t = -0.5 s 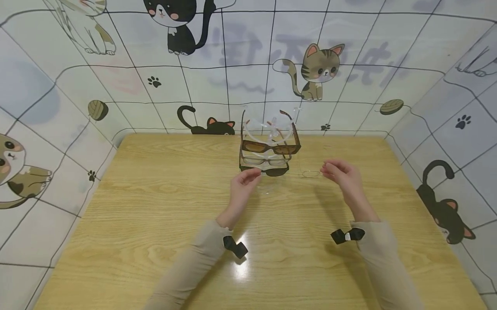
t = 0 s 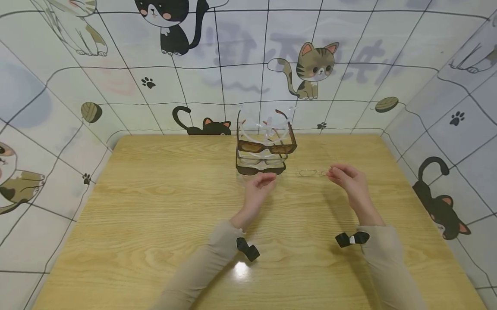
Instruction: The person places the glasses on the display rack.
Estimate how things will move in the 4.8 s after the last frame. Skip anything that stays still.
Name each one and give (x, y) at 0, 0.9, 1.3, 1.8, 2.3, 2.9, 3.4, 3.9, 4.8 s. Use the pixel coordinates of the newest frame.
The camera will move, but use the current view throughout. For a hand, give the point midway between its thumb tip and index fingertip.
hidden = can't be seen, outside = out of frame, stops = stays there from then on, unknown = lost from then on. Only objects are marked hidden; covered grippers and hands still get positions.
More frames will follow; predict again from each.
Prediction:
thin gold-framed clear glasses: (311, 173) (311, 173) (311, 173) (321, 172) (322, 173) (329, 179) (337, 181) (345, 182) (342, 177)
left hand: (279, 179) (303, 177) (304, 175) (303, 172) (304, 170) (309, 173) (314, 174) (323, 173) (332, 157)
right hand: (334, 167) (345, 170) (346, 168) (345, 166) (344, 167) (351, 170) (360, 172) (374, 174) (389, 163)

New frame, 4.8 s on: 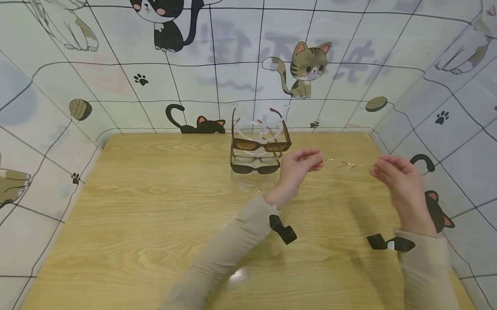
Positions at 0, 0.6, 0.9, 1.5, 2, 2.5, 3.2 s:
thin gold-framed clear glasses: (348, 164) (338, 144) (321, 135) (287, 127) (267, 124) (263, 128) (262, 130)
left hand: (326, 154) (313, 134) (295, 124) (261, 114) (242, 115) (237, 119) (236, 123)
right hand: (380, 160) (372, 137) (355, 126) (320, 114) (299, 114) (293, 117) (292, 120)

